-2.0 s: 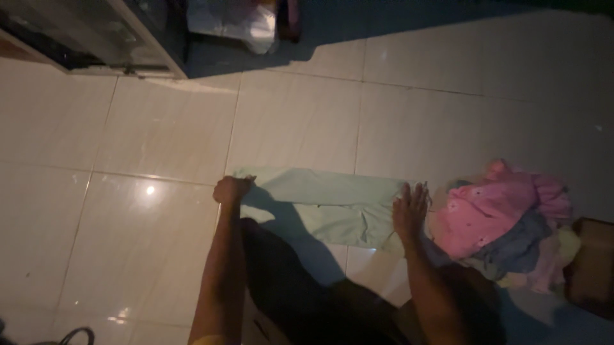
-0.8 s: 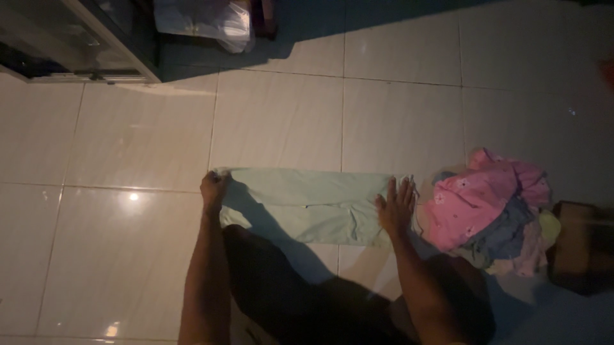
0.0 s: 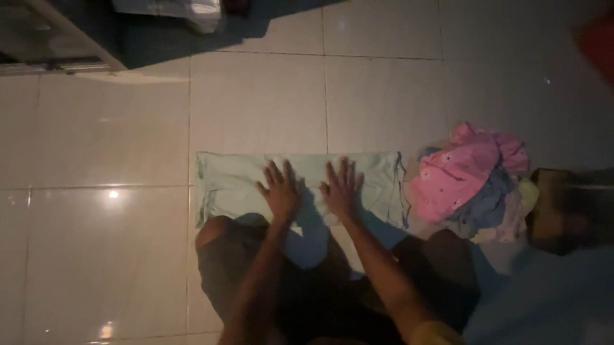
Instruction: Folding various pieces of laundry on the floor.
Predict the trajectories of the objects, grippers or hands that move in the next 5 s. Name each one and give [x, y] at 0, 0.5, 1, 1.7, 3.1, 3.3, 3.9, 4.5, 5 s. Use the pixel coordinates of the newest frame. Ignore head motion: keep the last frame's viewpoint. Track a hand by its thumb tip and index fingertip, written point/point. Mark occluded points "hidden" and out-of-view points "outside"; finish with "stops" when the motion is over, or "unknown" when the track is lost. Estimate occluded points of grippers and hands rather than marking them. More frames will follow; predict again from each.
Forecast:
light green shirt: [302, 189] [298, 191] [302, 188] [298, 186] [309, 183] [309, 189] [325, 187] stops
left hand: [296, 180]/[281, 160] [228, 162]/[208, 150] [304, 186]/[294, 164] [215, 168]/[189, 162] [226, 171]/[213, 173] [230, 175]/[214, 172] [248, 178]/[244, 158] [260, 197]/[258, 189] [269, 202]/[265, 199]
right hand: [320, 182]/[330, 161] [361, 177]/[374, 157] [328, 189]/[336, 168] [365, 188]/[376, 169] [268, 193]/[270, 171] [234, 187]/[243, 164] [256, 177]/[260, 163] [267, 171]/[267, 168] [270, 168]/[275, 160]

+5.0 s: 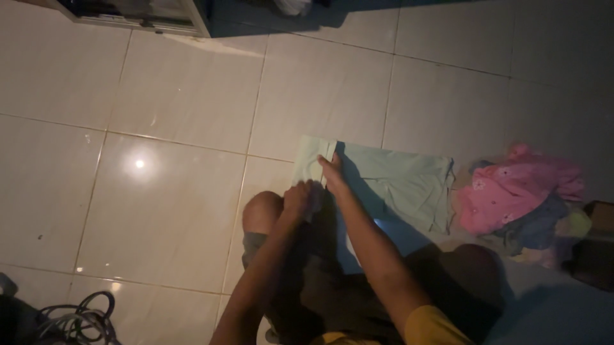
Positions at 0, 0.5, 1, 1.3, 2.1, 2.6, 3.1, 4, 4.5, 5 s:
light green shirt: [371, 185] [374, 189] [375, 189] [376, 190] [373, 191] [372, 190] [370, 192] [384, 190] [384, 191] [389, 193]
left hand: [314, 189]/[310, 185] [301, 170]/[294, 168] [303, 174]/[291, 172] [299, 175]/[290, 176] [300, 174]/[289, 178] [300, 167]/[286, 172] [307, 176]/[291, 169] [343, 189]/[347, 174] [357, 203]/[351, 175] [362, 220]/[355, 186]
right hand: [318, 155]/[322, 149] [309, 162]/[323, 142] [310, 172]/[320, 153] [294, 170]/[294, 153] [302, 195]/[302, 173] [313, 195]/[312, 180] [313, 169]/[329, 152] [350, 162]/[340, 167] [359, 163]/[364, 163] [363, 169]/[372, 149]

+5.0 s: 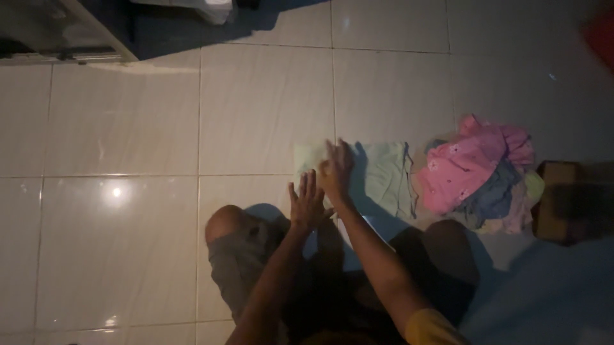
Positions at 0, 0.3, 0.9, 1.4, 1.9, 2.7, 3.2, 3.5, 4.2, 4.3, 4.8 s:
left hand: [333, 210]/[321, 179] [335, 210]/[321, 179] [318, 187]/[315, 166] [315, 162]/[305, 141] [308, 186]/[292, 178] [326, 189]/[317, 170] [341, 202]/[333, 173] [343, 213]/[331, 170] [347, 216]/[326, 164] [347, 215]/[326, 164] [343, 209]/[322, 162]
right hand: [324, 161]/[328, 140] [309, 167]/[311, 144] [316, 178]/[325, 157] [319, 198]/[327, 178] [332, 179]/[340, 163] [334, 162]/[328, 162] [340, 169]/[340, 164] [342, 172]/[357, 155] [329, 163]/[337, 142] [330, 164]/[341, 144] [351, 180]/[361, 163]

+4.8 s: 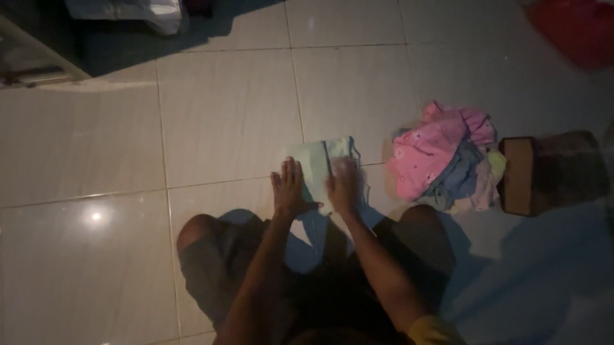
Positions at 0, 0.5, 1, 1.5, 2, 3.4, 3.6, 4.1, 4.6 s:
left hand: [321, 207]/[296, 161] [328, 208]/[319, 166] [313, 199]/[313, 169] [321, 166]/[326, 147] [321, 164]/[322, 144] [314, 198]/[285, 178] [317, 198]/[285, 176] [317, 198]/[312, 175] [316, 174]/[318, 152]
right hand: [327, 177]/[334, 159] [339, 173]/[340, 163] [305, 184]/[314, 164] [301, 196]/[300, 188] [302, 197]/[318, 172] [294, 162]/[304, 140] [293, 154]/[304, 133] [313, 175]/[324, 154] [313, 197]/[321, 176]

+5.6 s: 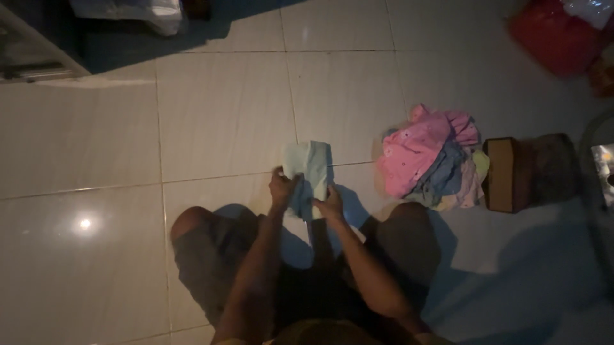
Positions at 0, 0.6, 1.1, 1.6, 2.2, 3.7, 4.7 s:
light green shirt: [307, 178] [267, 175] [245, 175] [242, 165] [247, 160] [226, 161] [226, 161]
pink patterned pants: [419, 147] [419, 147] [419, 147] [419, 147] [421, 135] [339, 140] [274, 191]
left hand: [299, 175]/[284, 170] [247, 163]/[235, 151] [238, 167]/[224, 145] [262, 176]/[248, 147] [270, 180]/[259, 157] [288, 141]/[289, 156] [214, 246]/[212, 209]
right hand: [311, 200]/[319, 187] [286, 190]/[289, 166] [258, 204]/[252, 184] [305, 196]/[303, 182] [402, 162]/[407, 152] [345, 157]/[345, 145] [324, 149]/[314, 149]

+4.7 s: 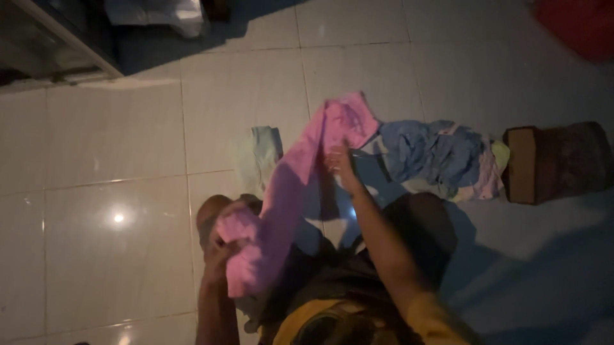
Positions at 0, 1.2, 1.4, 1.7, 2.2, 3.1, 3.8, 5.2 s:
pink patterned pants: [291, 187] [281, 170] [265, 193] [260, 195] [266, 199] [307, 194] [303, 194] [312, 182]
left hand: [234, 237]/[232, 203] [164, 236]/[148, 202] [140, 249]/[134, 216] [158, 257]/[150, 221] [168, 269]/[157, 234] [211, 256]/[190, 240] [202, 262]/[193, 258] [238, 227]/[209, 202]
right hand: [340, 147]/[330, 147] [404, 85]/[394, 74] [356, 132]/[349, 124] [328, 161]/[332, 161] [338, 149]/[341, 149] [382, 154]/[383, 157] [394, 143]/[393, 148] [251, 253]/[244, 222]

